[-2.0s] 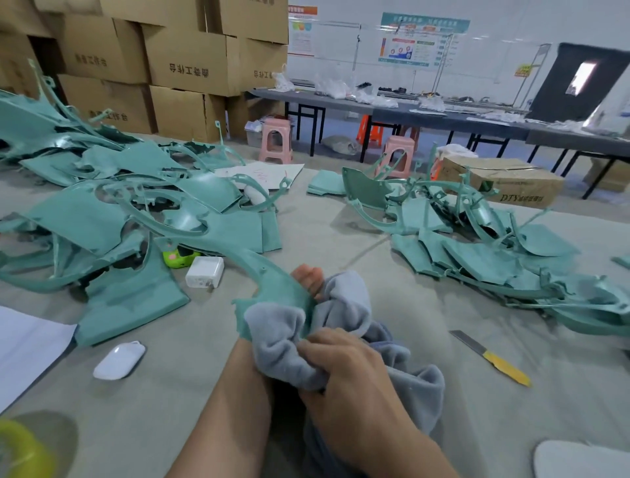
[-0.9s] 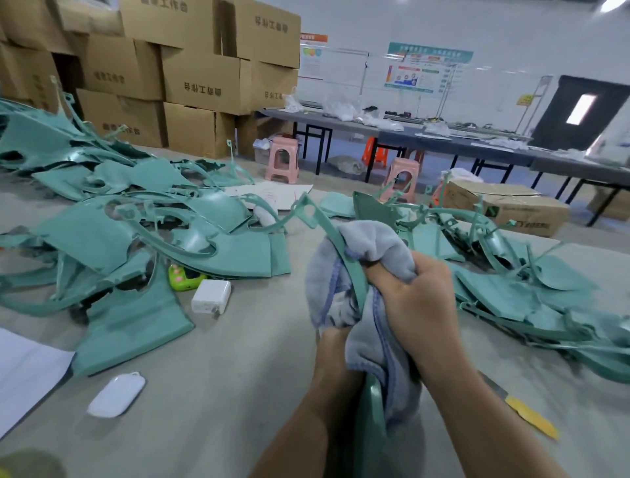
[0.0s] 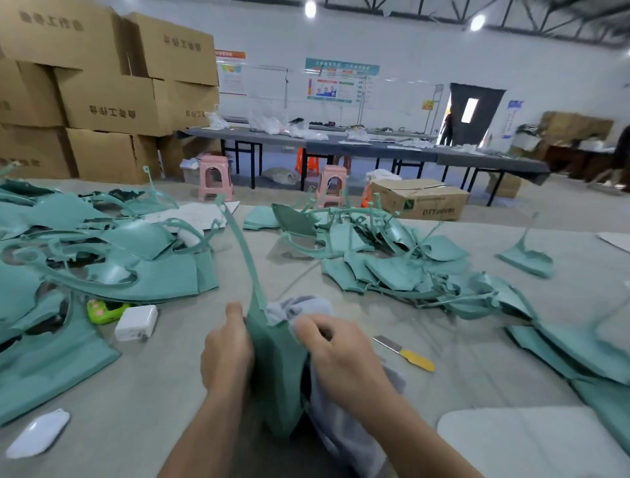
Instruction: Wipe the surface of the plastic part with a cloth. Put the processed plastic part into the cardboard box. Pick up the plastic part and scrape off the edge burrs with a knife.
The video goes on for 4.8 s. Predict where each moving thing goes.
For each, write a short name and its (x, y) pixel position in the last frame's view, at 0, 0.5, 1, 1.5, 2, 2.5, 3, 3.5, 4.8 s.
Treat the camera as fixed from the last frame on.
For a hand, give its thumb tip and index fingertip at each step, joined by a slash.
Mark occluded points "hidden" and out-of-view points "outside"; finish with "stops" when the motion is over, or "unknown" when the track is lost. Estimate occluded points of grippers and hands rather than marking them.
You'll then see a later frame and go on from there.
green plastic part with thin arm: (275, 360) (351, 298) outside hidden hidden hidden hidden hidden hidden
green plastic part with thin arm: (396, 272) hidden hidden hidden hidden hidden hidden (397, 269) (322, 276)
grey-blue cloth: (330, 394) (391, 441) (391, 441) (391, 441) (391, 441) (391, 441) (391, 441) (309, 337) (242, 318)
left hand: (232, 304)/(250, 331) (341, 305)/(351, 288) outside unknown
right hand: (295, 325)/(303, 352) (373, 282)/(367, 279) outside unknown

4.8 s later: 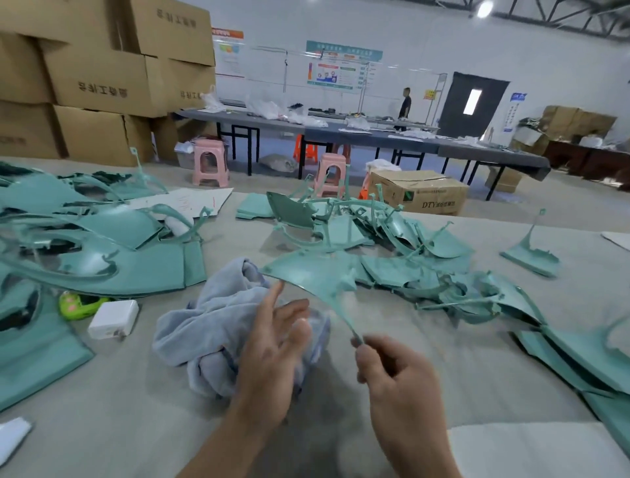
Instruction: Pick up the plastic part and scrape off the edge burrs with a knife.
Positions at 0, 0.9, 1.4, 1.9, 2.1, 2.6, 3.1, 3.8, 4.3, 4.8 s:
green plastic part with thin arm: (317, 275) (313, 330) (314, 332) (310, 332) (312, 332) (310, 332) (311, 332) (314, 331) (317, 333) (328, 299)
yellow-handled knife: hidden (408, 359) (429, 337) (377, 343) (396, 330) (396, 331) (393, 332) (392, 333) (391, 334) (416, 321)
left hand: (310, 321)/(291, 284) (278, 337)/(293, 324) (272, 338)/(294, 326) (270, 342)/(293, 327) (271, 342)/(292, 328) (268, 342)/(291, 327) (271, 342)/(293, 327) (272, 342)/(294, 327) (273, 341)/(295, 327) (279, 308)/(297, 309)
right hand: (353, 353)/(345, 350) (431, 367)/(418, 366) (432, 345)/(434, 355) (379, 353)/(386, 360) (396, 338)/(398, 348) (395, 338)/(395, 348) (393, 339)/(395, 349) (392, 341)/(394, 352) (392, 342)/(393, 352) (410, 330)/(413, 336)

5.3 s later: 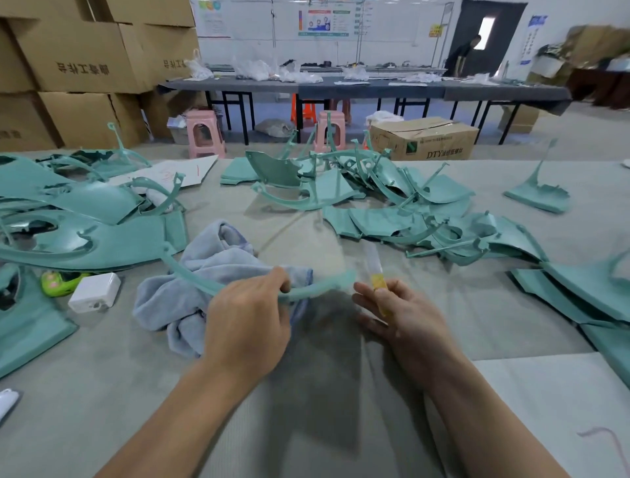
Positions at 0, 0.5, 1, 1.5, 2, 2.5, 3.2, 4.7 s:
green plastic part with thin arm: (305, 291) (300, 277) (300, 280) (305, 285) (326, 335) (321, 268) (327, 297) (314, 301)
yellow-handled knife: (378, 281) (365, 278) (351, 278) (360, 285) (351, 299) (363, 279) (346, 300) (384, 287)
left hand: (280, 295)/(282, 292) (296, 278)/(287, 302) (299, 282)/(290, 301) (294, 297)/(292, 305) (308, 321)/(312, 311) (340, 304)/(337, 275) (307, 315)/(321, 281) (304, 297)/(306, 289)
right hand: (372, 289)/(368, 290) (364, 289)/(365, 300) (344, 294)/(349, 302) (356, 291)/(358, 306) (342, 312)/(339, 316) (352, 293)/(357, 302) (353, 313)/(357, 322) (383, 290)/(384, 294)

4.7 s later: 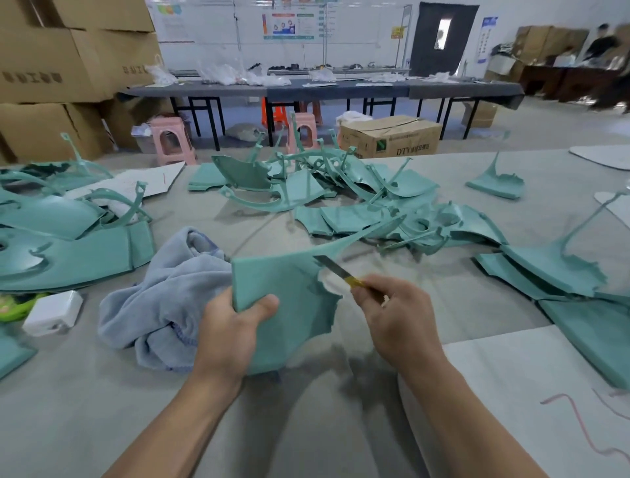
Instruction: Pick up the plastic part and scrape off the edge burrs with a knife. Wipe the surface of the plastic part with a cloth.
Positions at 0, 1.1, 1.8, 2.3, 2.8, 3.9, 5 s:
green plastic part with thin arm: (285, 301) (290, 311) (282, 310) (279, 311) (249, 287) (167, 255) (197, 254)
grey-blue cloth: (172, 301) (172, 301) (172, 301) (172, 301) (172, 301) (162, 273) (205, 307)
yellow-handled knife: (350, 280) (362, 278) (338, 293) (344, 286) (361, 305) (365, 314) (365, 314)
left hand: (276, 298)/(276, 290) (276, 310)/(277, 304) (261, 295)/(272, 300) (262, 296)/(272, 305) (206, 269)/(230, 283) (176, 265)/(185, 259) (211, 263)/(226, 258)
right hand: (354, 284)/(354, 288) (367, 282)/(367, 295) (344, 297)/(338, 307) (347, 294)/(345, 306) (369, 302)/(373, 321) (191, 278)/(179, 252) (198, 300)/(216, 245)

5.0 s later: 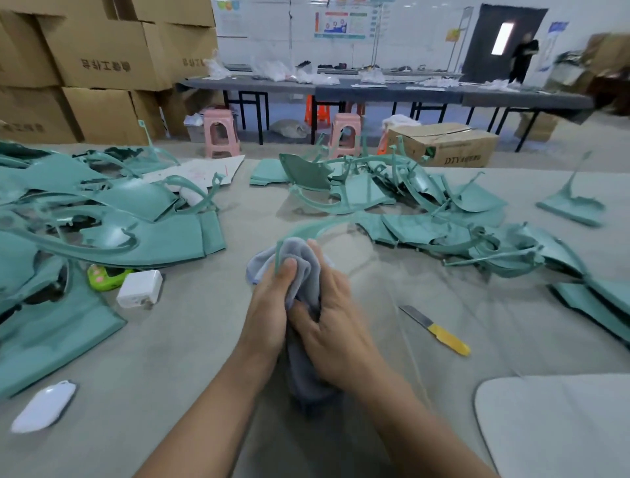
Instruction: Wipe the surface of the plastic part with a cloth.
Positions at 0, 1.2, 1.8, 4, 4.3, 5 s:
green plastic part with thin arm: (282, 251) (254, 265) (287, 259) (273, 326) (285, 328) (295, 334)
grey-blue cloth: (303, 306) (298, 305) (313, 284) (315, 292) (322, 270) (329, 295)
left hand: (300, 262)/(304, 257) (265, 267)/(270, 295) (292, 268)/(287, 296) (274, 276)/(289, 284) (290, 313)/(290, 292) (298, 315)/(300, 301)
right hand: (285, 296)/(302, 245) (286, 292)/(296, 295) (336, 248)/(331, 258) (300, 290)/(313, 296) (338, 237)/(342, 248) (321, 270)/(336, 269)

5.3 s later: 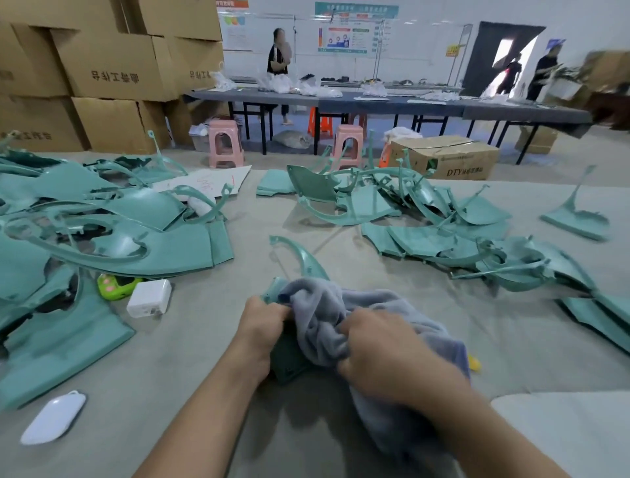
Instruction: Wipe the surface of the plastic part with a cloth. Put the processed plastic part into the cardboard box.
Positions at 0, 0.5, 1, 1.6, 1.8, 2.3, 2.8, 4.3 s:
green plastic part with thin arm: (287, 345) (308, 277) (248, 261) (367, 281) (412, 281) outside hidden hidden
grey-blue cloth: (369, 330) (345, 330) (349, 366) (381, 406) (381, 406) (381, 406) hidden hidden
left hand: (298, 315)/(303, 308) (267, 280)/(264, 253) (237, 260)/(247, 263) (314, 279)/(319, 254) (394, 252)/(384, 221) outside unknown
right hand: (337, 354)/(349, 351) (281, 346)/(280, 291) (327, 387)/(314, 330) (382, 293)/(371, 279) (424, 278)/(413, 273) outside unknown

